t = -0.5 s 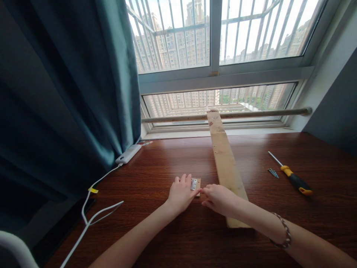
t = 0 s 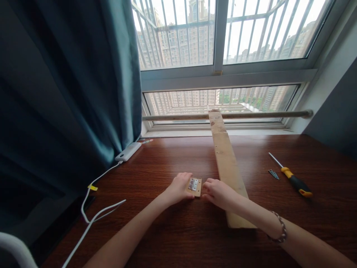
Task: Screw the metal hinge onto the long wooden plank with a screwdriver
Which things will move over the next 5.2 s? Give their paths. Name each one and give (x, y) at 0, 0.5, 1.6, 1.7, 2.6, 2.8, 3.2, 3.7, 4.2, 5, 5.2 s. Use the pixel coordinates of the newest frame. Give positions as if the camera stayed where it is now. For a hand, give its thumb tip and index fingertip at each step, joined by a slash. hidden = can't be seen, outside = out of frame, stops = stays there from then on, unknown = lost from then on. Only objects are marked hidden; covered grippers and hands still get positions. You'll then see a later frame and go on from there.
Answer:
small wooden block: (194, 187) (198, 183) (208, 139) (208, 140) (202, 142) (200, 144) (202, 147) (206, 146) stops
metal hinge: (193, 184) (200, 179) (227, 137) (227, 138) (224, 142) (223, 142) (222, 144) (215, 146) stops
left hand: (194, 198)/(195, 177) (202, 194)/(200, 167) (210, 141)/(211, 140) (210, 142)/(212, 140) (207, 140)/(211, 146) (205, 147)/(206, 143) (206, 150)/(206, 145) (212, 149)/(210, 146) (215, 153)/(213, 149) stops
right hand: (205, 195)/(204, 193) (199, 183)/(200, 176) (223, 139)/(223, 139) (224, 138)/(224, 139) (211, 154)/(205, 153) (212, 149)/(209, 150) (221, 142)/(221, 140) (216, 146)/(216, 143) (216, 147)/(215, 144) (218, 146)/(219, 144) (217, 146)/(218, 144)

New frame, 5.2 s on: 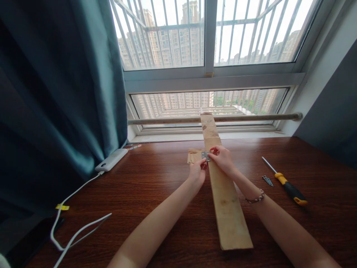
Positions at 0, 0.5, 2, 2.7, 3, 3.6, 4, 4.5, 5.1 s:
metal screw: hidden hidden (260, 158) (209, 148) (209, 151) stops
right hand: (209, 153)/(210, 151) (211, 152)/(212, 148) (262, 160)/(259, 160) (210, 147)/(208, 147) (210, 148)/(208, 148) (209, 150)/(209, 152) (209, 150)/(206, 151) (209, 151)/(208, 149) (279, 181)/(283, 179)

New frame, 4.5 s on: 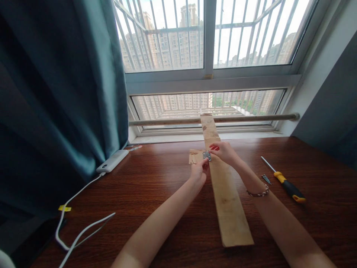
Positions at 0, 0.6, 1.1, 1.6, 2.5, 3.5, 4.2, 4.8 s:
black and yellow screwdriver: (286, 184) (286, 182) (272, 161) (244, 122) (232, 127) (225, 130) (230, 133) (257, 124)
right hand: (210, 151)/(209, 149) (278, 180)/(282, 178) (274, 160)/(267, 151) (235, 124)/(235, 126) (223, 130)/(225, 138) (219, 139)/(221, 133) (222, 141)/(223, 135) (244, 124)/(249, 126)

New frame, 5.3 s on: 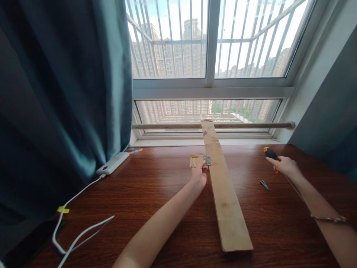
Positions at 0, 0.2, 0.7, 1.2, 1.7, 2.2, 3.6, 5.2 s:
black and yellow screwdriver: (273, 157) (273, 164) (271, 167) (272, 165) (271, 166) (271, 166) (271, 166) (277, 141)
right hand: (267, 158)/(273, 165) (268, 167)/(273, 170) (268, 169)/(273, 171) (266, 170)/(271, 167) (265, 182)/(264, 181) unknown

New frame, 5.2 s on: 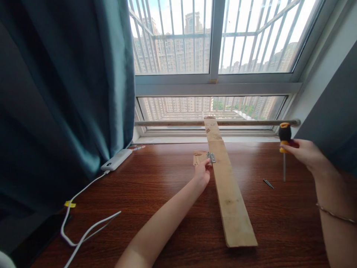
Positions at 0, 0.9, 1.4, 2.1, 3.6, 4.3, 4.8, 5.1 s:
black and yellow screwdriver: (284, 138) (235, 129) (237, 130) (232, 134) (233, 135) stops
right hand: (279, 146)/(282, 146) (226, 134)/(228, 132) (225, 134)/(229, 132) (222, 141)/(226, 136) (221, 141)/(227, 134) (223, 143)/(227, 133) (221, 140)/(226, 137) (225, 142)/(227, 133)

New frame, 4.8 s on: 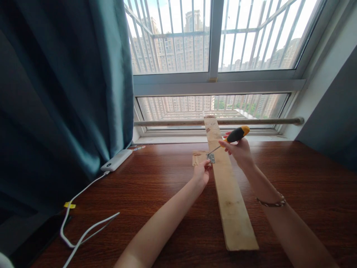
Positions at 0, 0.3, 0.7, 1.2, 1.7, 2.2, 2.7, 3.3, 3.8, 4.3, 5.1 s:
black and yellow screwdriver: (233, 137) (232, 136) (234, 135) (234, 138) (236, 137) (287, 129) (279, 152) (275, 165) stops
right hand: (220, 140)/(225, 137) (224, 142)/(227, 133) (223, 140)/(229, 133) (221, 141)/(226, 135) (223, 138)/(229, 141) (294, 121)/(275, 131) unknown

